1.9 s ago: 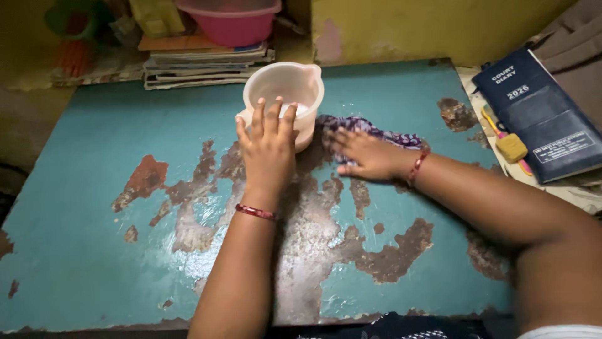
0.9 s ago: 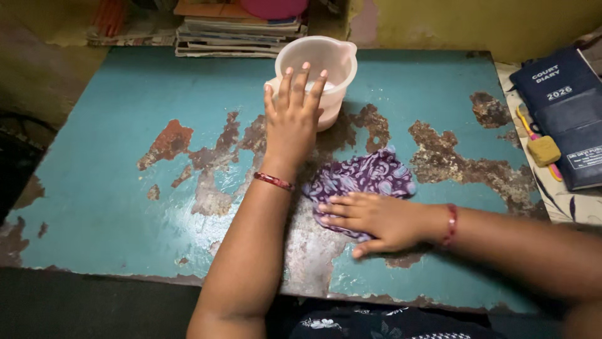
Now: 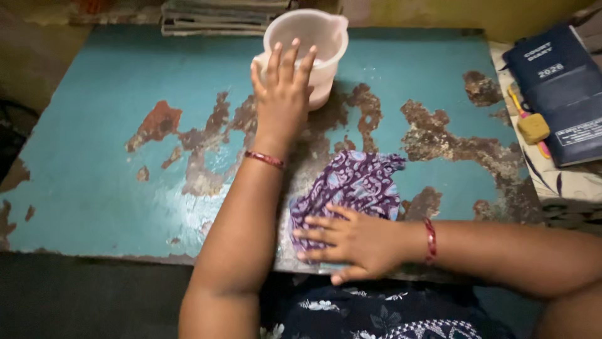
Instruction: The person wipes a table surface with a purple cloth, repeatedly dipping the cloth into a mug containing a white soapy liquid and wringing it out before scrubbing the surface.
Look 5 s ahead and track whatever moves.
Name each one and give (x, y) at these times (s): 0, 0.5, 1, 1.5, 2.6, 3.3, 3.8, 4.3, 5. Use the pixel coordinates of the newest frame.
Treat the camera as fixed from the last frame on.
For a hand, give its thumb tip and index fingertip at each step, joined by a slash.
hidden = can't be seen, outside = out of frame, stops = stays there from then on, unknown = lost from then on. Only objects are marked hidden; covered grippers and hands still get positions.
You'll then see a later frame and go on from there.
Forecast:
purple patterned cloth: (348, 200) (421, 206) (440, 209) (468, 222) (478, 143) (470, 158) (462, 145) (431, 99) (453, 75)
left hand: (310, 83)/(313, 48) (311, 86)/(312, 47) (311, 87)/(312, 48) (304, 90)/(304, 49) (307, 65)/(250, 31) (289, 60)/(249, 39) (289, 61)/(249, 42) (273, 60)/(272, 71) (276, 59)/(274, 69)
right hand: (332, 281)/(299, 255) (433, 283)/(411, 244) (442, 214)/(426, 182) (444, 244)/(454, 197) (423, 127)/(445, 94) (433, 153)/(475, 113) (441, 160)/(468, 131) (413, 113)/(432, 83) (444, 86)/(475, 64)

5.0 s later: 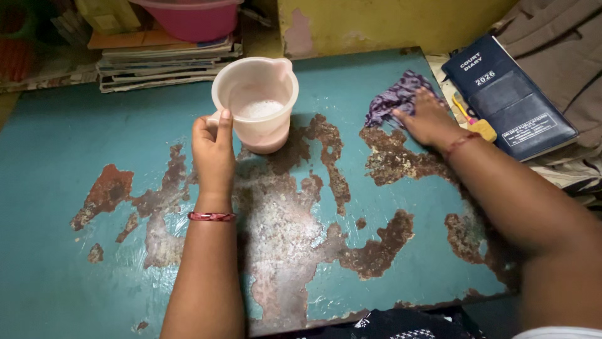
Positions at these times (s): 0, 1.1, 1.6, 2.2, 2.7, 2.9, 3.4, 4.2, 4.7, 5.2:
purple patterned cloth: (401, 100) (326, 90) (329, 82) (221, 114) (267, 83) (198, 122) (170, 123) (121, 130) (68, 137) (21, 186)
translucent pale pink plastic mug: (257, 103) (247, 103) (124, 169) (71, 261) (65, 251) (77, 246) (46, 258) (27, 229) (8, 228) outside
left hand: (225, 113)/(225, 120) (209, 114)/(214, 121) (85, 200)/(96, 198) (41, 318)/(52, 314) (56, 328)/(71, 312) (58, 322)/(87, 310) (132, 269)/(62, 262) (83, 246)/(64, 211) (75, 240)/(40, 216) (70, 246)/(31, 220)
right hand: (394, 111)/(417, 87) (315, 90)/(326, 69) (319, 83)/(328, 64) (219, 118)/(214, 95) (259, 88)/(267, 86) (192, 130)/(190, 98) (158, 125)/(161, 105) (111, 136)/(115, 106) (64, 143)/(60, 122) (57, 201)/(21, 192)

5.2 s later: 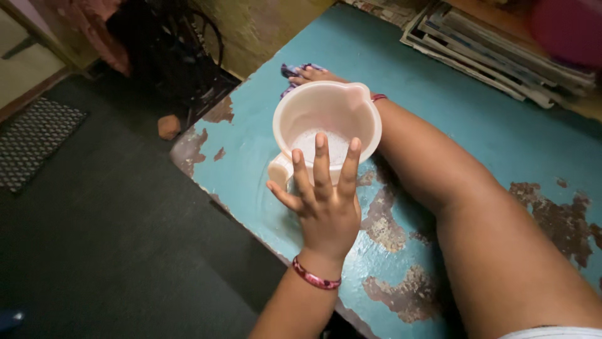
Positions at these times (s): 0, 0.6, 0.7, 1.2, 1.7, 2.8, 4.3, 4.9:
purple patterned cloth: (297, 75) (364, 118) (366, 116) (383, 166) (394, 156) (378, 210) (352, 244) (325, 164)
translucent pale pink plastic mug: (325, 130) (316, 133) (314, 136) (311, 146) (310, 154) (314, 153) (307, 154) (270, 164)
left hand: (340, 174)/(356, 143) (338, 172)/(343, 144) (339, 171)/(341, 145) (339, 176)/(336, 153) (333, 180)/(304, 172) (322, 179)/(282, 162) (282, 175)/(262, 167) (230, 192)/(223, 177)
right hand: (306, 104)/(292, 80) (343, 135)/(332, 111) (363, 127)/(355, 99) (399, 177)/(379, 153) (374, 167)/(392, 130) (384, 222)/(358, 202) (359, 257)/(345, 223) (323, 165)/(321, 138)

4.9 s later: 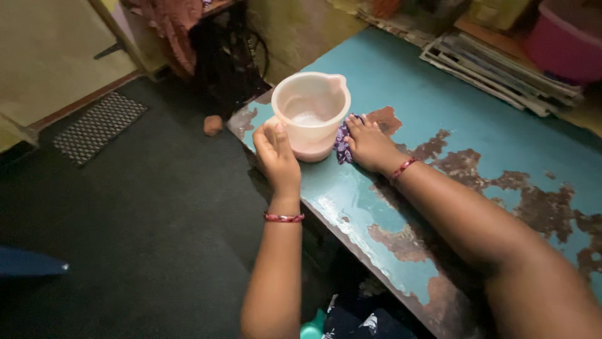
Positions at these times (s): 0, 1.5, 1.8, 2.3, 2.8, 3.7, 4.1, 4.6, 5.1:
purple patterned cloth: (349, 138) (299, 94) (264, 129) (299, 180) (282, 154) (323, 219) (363, 181) (381, 168) (394, 162)
translucent pale pink plastic mug: (310, 114) (211, 130) (205, 132) (209, 135) (214, 140) (288, 116) (311, 115) (315, 112) (325, 106)
left hand: (279, 128)/(273, 122) (180, 164)/(176, 157) (179, 166)/(173, 160) (181, 170)/(175, 163) (188, 174)/(183, 169) (262, 139)/(256, 133) (289, 133)/(279, 131) (299, 136)/(292, 132) (316, 138)/(306, 128)
right hand: (347, 139)/(348, 118) (297, 99)/(290, 84) (263, 136)/(251, 122) (305, 195)/(287, 170) (287, 162)/(277, 140) (336, 223)/(310, 207) (367, 184)/(350, 165) (387, 152)/(376, 156) (399, 157)/(386, 165)

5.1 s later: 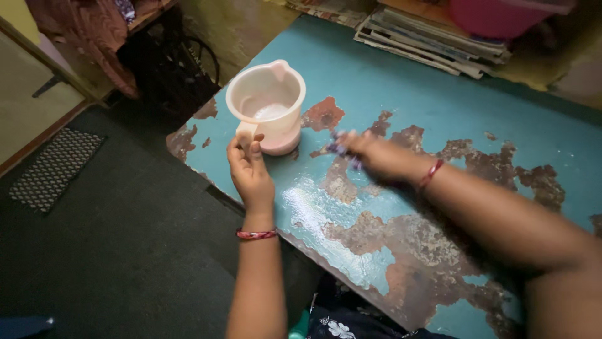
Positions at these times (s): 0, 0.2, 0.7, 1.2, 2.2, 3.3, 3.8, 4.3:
purple patterned cloth: (347, 149) (340, 179) (391, 166) (393, 196) (325, 231) (432, 309) (481, 329) (459, 311)
translucent pale pink plastic mug: (266, 105) (268, 104) (268, 104) (268, 104) (330, 129) (335, 125) stops
left hand: (255, 144)/(246, 134) (254, 144)/(253, 136) (254, 144)/(260, 140) (263, 148)/(268, 153) (299, 171)/(305, 160) (310, 176)/(315, 164) (309, 180)/(313, 177) (315, 176)/(318, 174)
right hand: (350, 144)/(342, 153) (354, 183)/(331, 172) (398, 172)/(395, 181) (412, 203)/(390, 183) (327, 238)/(299, 235) (428, 318)/(395, 307) outside/(458, 289) (422, 335)/(430, 284)

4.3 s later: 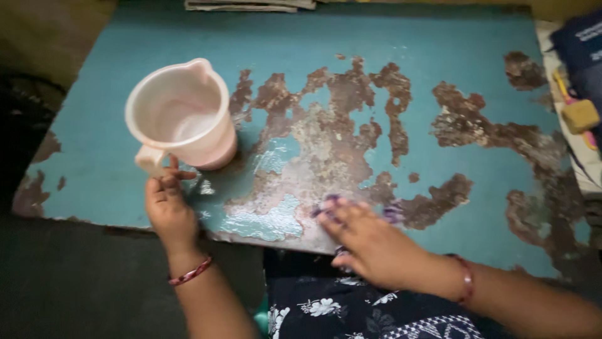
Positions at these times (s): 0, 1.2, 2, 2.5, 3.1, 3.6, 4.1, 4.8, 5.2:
purple patterned cloth: (356, 224) (530, 221) (516, 121) (458, 118) (405, 98) (449, 165) (501, 67) (352, 115) (333, 86)
left hand: (165, 178)/(177, 172) (147, 172)/(159, 173) (142, 177)/(157, 178) (153, 181)/(163, 187) (151, 180)/(165, 185) unknown
right hand: (335, 261)/(326, 215) (530, 228)/(513, 203) (519, 122)/(501, 95) (460, 112)/(443, 89) (414, 88)/(396, 76) (463, 179)/(427, 159) (508, 78)/(491, 53) (356, 113)/(350, 122) (322, 84)/(313, 90)

